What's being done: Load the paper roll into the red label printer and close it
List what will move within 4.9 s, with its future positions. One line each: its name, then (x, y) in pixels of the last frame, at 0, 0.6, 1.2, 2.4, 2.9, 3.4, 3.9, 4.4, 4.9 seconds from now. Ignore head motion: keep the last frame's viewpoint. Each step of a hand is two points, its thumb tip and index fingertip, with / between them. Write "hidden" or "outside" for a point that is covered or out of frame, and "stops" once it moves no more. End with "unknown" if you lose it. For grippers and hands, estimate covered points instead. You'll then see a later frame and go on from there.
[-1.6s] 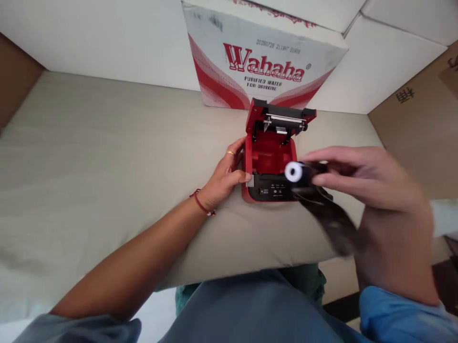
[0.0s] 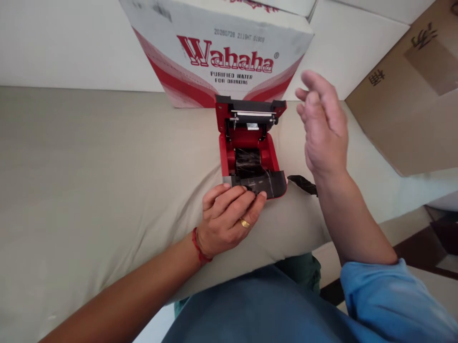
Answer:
black paper roll with white core: (248, 159) hidden hidden (246, 162) (247, 157) (247, 153) (333, 125) (296, 159) (296, 159)
black paper roll with white core: (301, 183) (301, 183) (301, 183) (301, 183) (301, 183) (301, 183) (301, 183) (293, 191) (287, 199)
left hand: (250, 201)/(273, 198) (251, 203)/(275, 203) (221, 178)/(217, 151) (211, 157)/(203, 160) (225, 160)/(200, 180) (217, 153)/(202, 174) (202, 148)/(223, 151) (208, 148)/(219, 150) (221, 151)/(217, 158)
right hand: (309, 99)/(292, 76) (272, 173)/(258, 168) (274, 185)/(256, 176) (261, 158)/(252, 158) (256, 159)/(251, 152) (258, 156)/(252, 147) (324, 134)/(322, 128) (299, 158)/(289, 149) (280, 205)/(271, 187)

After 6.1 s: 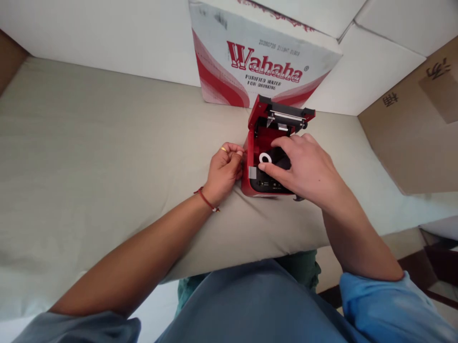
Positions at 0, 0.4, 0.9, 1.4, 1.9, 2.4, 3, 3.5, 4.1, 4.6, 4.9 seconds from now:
black paper roll with white core: (275, 160) (273, 152) (272, 152) (270, 150) (282, 155) (279, 158) (280, 156) (268, 158) (268, 155) (271, 158) (269, 160)
left hand: (248, 148)/(241, 153) (247, 148)/(240, 153) (248, 148)/(240, 153) (248, 150)/(241, 153) (248, 149)/(241, 153) (247, 149)/(241, 154) (248, 150)/(241, 154) (248, 150)/(241, 154) (248, 150)/(240, 153) (282, 212)/(290, 193) (282, 197)/(286, 196)
right hand: (264, 161)/(272, 150) (263, 150)/(278, 141) (279, 156)/(272, 161) (273, 158)/(266, 145) (274, 144)/(276, 142) (287, 147)/(287, 150) (312, 160)/(296, 160) (302, 135)/(294, 132) (286, 143)/(276, 143) (313, 182)/(282, 175) (282, 161)/(269, 168)

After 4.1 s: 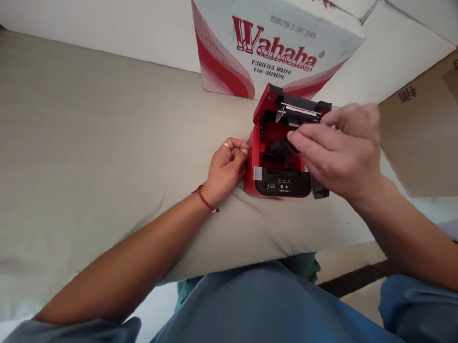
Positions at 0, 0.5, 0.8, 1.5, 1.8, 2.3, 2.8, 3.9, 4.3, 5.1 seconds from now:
black paper roll with white core: (276, 154) (274, 159) (271, 160) (272, 159) (270, 159) (273, 156) (295, 206) stops
left hand: (253, 147)/(244, 150) (291, 219)/(300, 198) (289, 201)/(294, 200) (291, 200)/(296, 203) (289, 200)/(296, 201) (287, 199)/(298, 199) (288, 200)/(300, 196) unknown
right hand: (298, 142)/(286, 140) (329, 189)/(291, 177) (292, 162)/(275, 168) (286, 151)/(279, 155) (282, 151)/(274, 157) (296, 151)/(282, 152) (348, 113)/(309, 102) (312, 173)/(295, 166) (315, 192)/(291, 186) (316, 175)/(298, 171)

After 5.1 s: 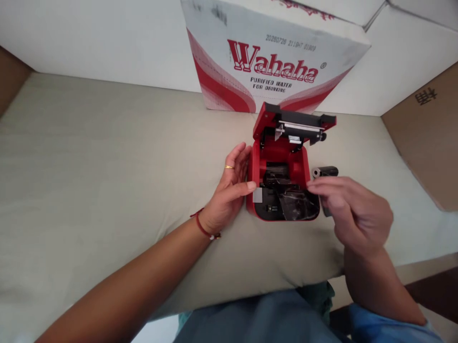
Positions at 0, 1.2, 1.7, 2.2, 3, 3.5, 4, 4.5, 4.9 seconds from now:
red label printer with hinged black lid: (286, 167) (286, 167) (286, 167) (286, 167) (286, 167) (292, 182) (287, 176) stops
black paper roll with white core: (325, 172) (325, 172) (331, 175) (319, 187) (287, 178) (287, 178) hidden hidden hidden
left hand: (257, 188)/(247, 146) (260, 189)/(255, 150) (244, 166)/(246, 156) (253, 203)/(268, 192) (294, 226)/(304, 213) (295, 228)/(302, 221) (286, 226)/(300, 223) unknown
right hand: (323, 202)/(302, 196) (316, 204)/(308, 195) (330, 179)/(329, 169) (306, 190)/(297, 170) (355, 121)/(339, 115) (352, 162)/(325, 150) (310, 190)/(296, 190) (314, 192)/(297, 189) (320, 214)/(301, 205)

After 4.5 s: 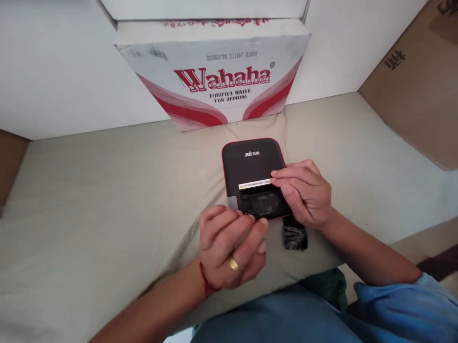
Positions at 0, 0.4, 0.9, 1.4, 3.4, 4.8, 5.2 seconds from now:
black paper roll with white core: hidden hidden hidden (254, 175) (330, 183) stops
black paper roll with white core: (294, 230) (294, 230) (294, 230) (294, 230) (268, 184) (258, 186) hidden
right hand: (283, 188)/(268, 189) (290, 209)/(270, 204) (281, 228)/(269, 225) (264, 173)/(254, 172) (273, 189)/(266, 172) (286, 146)/(263, 151) (279, 185)/(263, 184)

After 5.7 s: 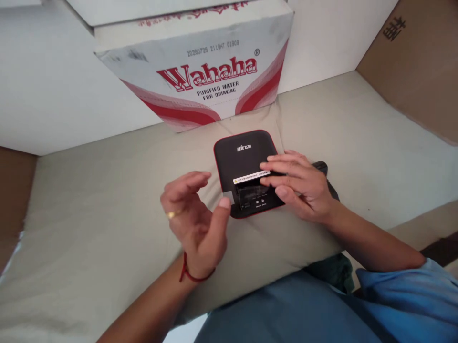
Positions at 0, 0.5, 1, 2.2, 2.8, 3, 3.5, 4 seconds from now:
black paper roll with white core: (320, 170) (320, 170) (320, 170) (320, 170) (320, 170) (320, 170) (314, 174) (282, 188)
black paper roll with white core: hidden hidden hidden (246, 180) (287, 175) (306, 188) (294, 209) (294, 209)
left hand: (227, 200)/(204, 180) (229, 197)/(215, 156) (230, 198)/(207, 153) (212, 175)/(212, 163) (217, 173)/(213, 170) (216, 174)/(216, 175) (249, 239)/(264, 246) (275, 259)/(288, 281)
right hand: (275, 190)/(258, 188) (287, 209)/(268, 205) (283, 211)/(265, 206) (259, 162)/(255, 167) (299, 162)/(284, 154) (306, 181)/(301, 180) (316, 175)/(303, 168) (273, 183)/(261, 173)

